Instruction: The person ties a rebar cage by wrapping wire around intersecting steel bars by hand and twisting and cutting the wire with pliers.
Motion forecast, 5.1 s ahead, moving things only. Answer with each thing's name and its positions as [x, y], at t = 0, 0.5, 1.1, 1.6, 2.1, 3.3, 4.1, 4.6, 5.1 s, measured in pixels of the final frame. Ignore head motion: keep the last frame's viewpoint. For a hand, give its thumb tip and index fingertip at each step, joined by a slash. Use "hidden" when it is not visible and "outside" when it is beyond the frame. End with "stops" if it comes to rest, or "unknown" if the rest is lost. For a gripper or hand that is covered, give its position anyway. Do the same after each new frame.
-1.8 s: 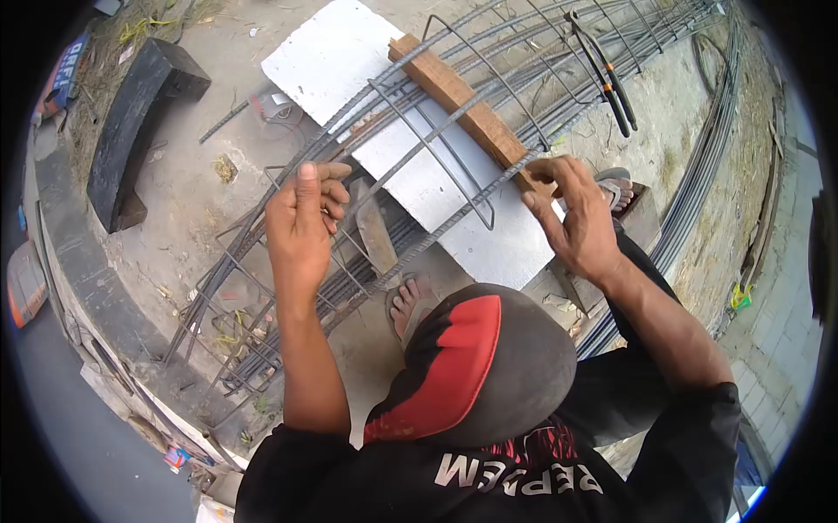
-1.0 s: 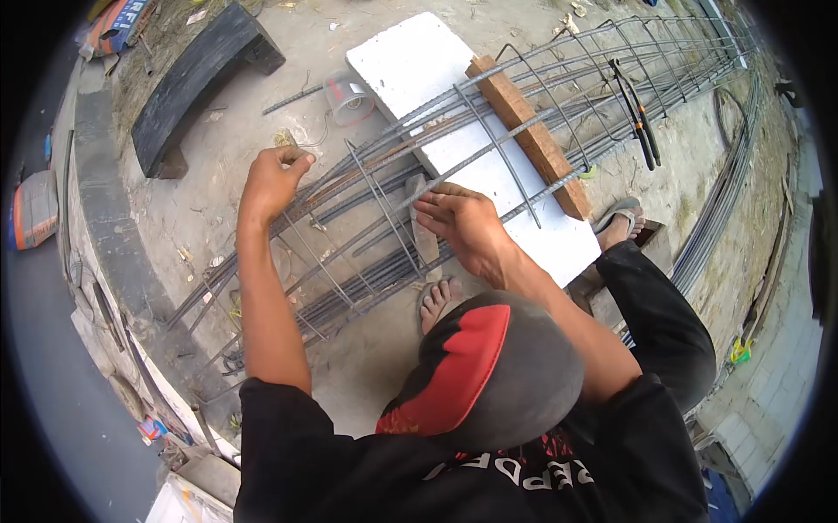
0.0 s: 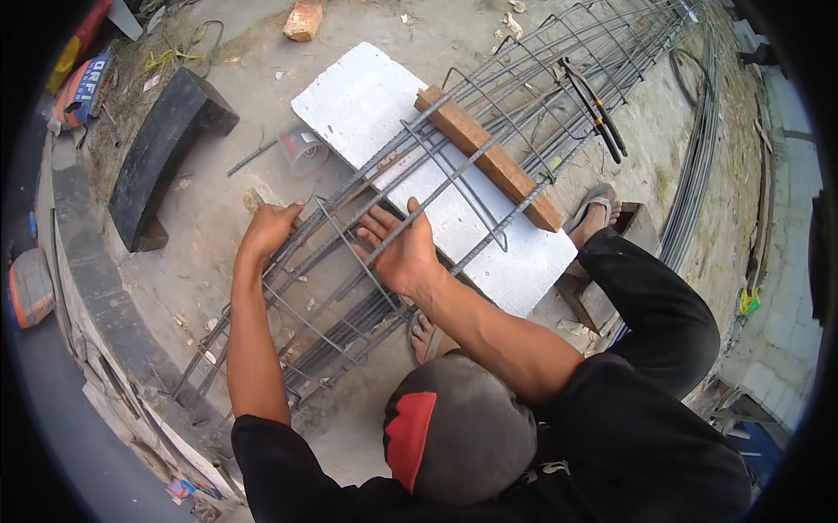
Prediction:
thin tie wire: hidden hidden [280, 179] [434, 281] [568, 223] hidden hidden hidden [543, 278]
rectangular steel stirrup: [457, 180] [457, 180] [457, 180] [457, 180] [457, 180] [463, 176] [467, 169] [433, 194] [441, 187]
left hand: [302, 202]/[301, 229] [297, 206]/[293, 228] [281, 193]/[310, 226] [438, 291]/[453, 300] [418, 280]/[418, 267] [407, 211]/[403, 210] [317, 161]/[335, 228] [318, 167]/[333, 228] [319, 166]/[303, 168]
right hand: [413, 197]/[368, 210] [423, 206]/[376, 206] [477, 213]/[448, 221] [454, 269]/[442, 267] [570, 221]/[555, 230] [491, 231]/[507, 227] [489, 228]/[481, 205] [474, 247]/[477, 224] [480, 249]/[485, 240]

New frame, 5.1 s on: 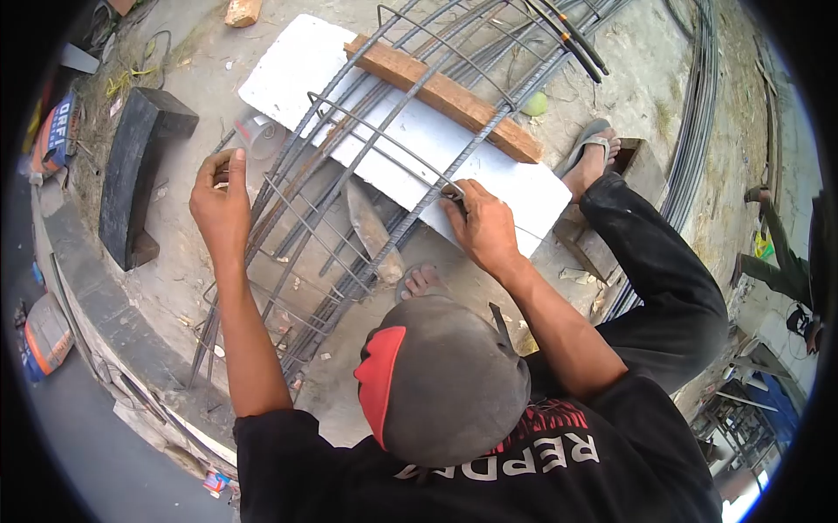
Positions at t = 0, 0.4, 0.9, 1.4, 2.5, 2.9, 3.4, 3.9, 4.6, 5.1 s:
thin tie wire: [524, 230] [476, 195] [482, 205] hidden [494, 188] [496, 188] [484, 191] [464, 200] [462, 191] [458, 200]
long steel rebar cage: [386, 131] [400, 111] [406, 103] [387, 121] [397, 112] [400, 109] [394, 111] [408, 113] [411, 100] [410, 107]
rectangular steel stirrup: [385, 144] [383, 144] [384, 155] [378, 149] [405, 140] [405, 139] [405, 147] [407, 149] [411, 142] [407, 147]
left hand: [251, 152]/[243, 156] [465, 194]/[431, 199] [470, 171]/[438, 200] [471, 183]/[428, 208] [477, 194]/[446, 208] [468, 182]/[442, 211] [467, 196]/[440, 220] [468, 196]/[449, 227] [466, 186]/[446, 220] [463, 201]/[449, 216]
right hand: [446, 204]/[452, 193] [487, 209]/[482, 193] [508, 213]/[514, 217] [501, 193]/[509, 188] [513, 188]/[511, 199] [515, 189]/[513, 200] [510, 205]/[493, 199] [466, 207]/[467, 205] [467, 198]/[470, 202] [462, 206]/[460, 207]

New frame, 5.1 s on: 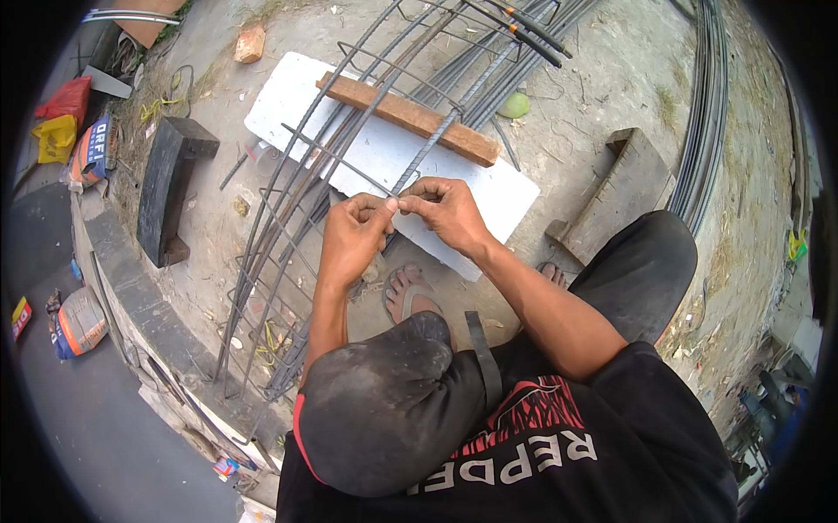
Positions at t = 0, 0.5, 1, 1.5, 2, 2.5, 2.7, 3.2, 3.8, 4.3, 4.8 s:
thin tie wire: [397, 200] [395, 202] [415, 213] [402, 209] [395, 207] [396, 210] [392, 215] hidden hidden hidden [371, 209]
long steel rebar cage: [364, 124] [366, 124] [368, 121] [370, 115] [394, 108] stops
rectangular steel stirrup: [338, 160] [335, 161] [334, 165] [333, 165] [333, 167] [330, 167] [331, 164] [325, 161] [326, 164] [321, 171] [315, 173]
left hand: [395, 200]/[391, 215] [393, 199]/[389, 214] [393, 200]/[388, 215] [394, 199]/[376, 206] [393, 199]/[386, 209] [394, 200]/[391, 208] [393, 200]/[389, 204] [391, 203]/[389, 212] [390, 198]/[385, 208] stops
right hand: [400, 205]/[404, 207] [399, 206]/[406, 210] [441, 220]/[438, 215] [408, 215]/[421, 221] [397, 209]/[410, 214] [401, 218]/[411, 220] [402, 212]/[415, 214] [382, 171]/[385, 171] [399, 198]/[401, 183] [412, 218]/[414, 204] [396, 201]/[372, 191]

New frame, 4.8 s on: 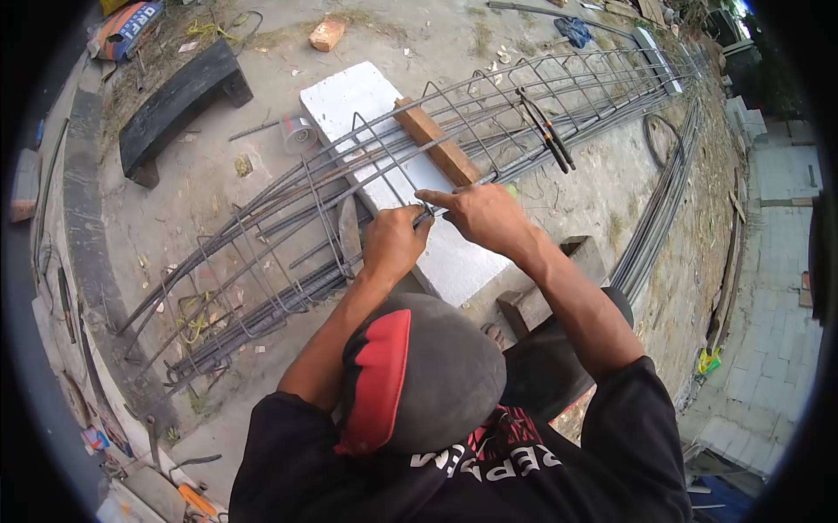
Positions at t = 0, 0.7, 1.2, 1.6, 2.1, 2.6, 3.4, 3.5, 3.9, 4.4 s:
black pliers with orange bands: [546, 129] [546, 129] [546, 129] [541, 126] [540, 121] [544, 125] [767, 168] [778, 172] [638, 124] [511, 217]
thin tie wire: [429, 209] [439, 219] [445, 227] [475, 242] stops
left hand: [431, 222]/[422, 213] [423, 223]/[415, 226] [429, 216]/[421, 218] [430, 191]/[416, 223] stops
right hand: [452, 211]/[433, 197] [430, 214]/[424, 209] [461, 229]/[468, 239] [537, 142]/[550, 130] [539, 136]/[551, 124] [545, 139]/[553, 132] [737, 151]/[746, 139] [753, 156]/[760, 143] [631, 170]/[622, 139] [517, 235]/[506, 201]

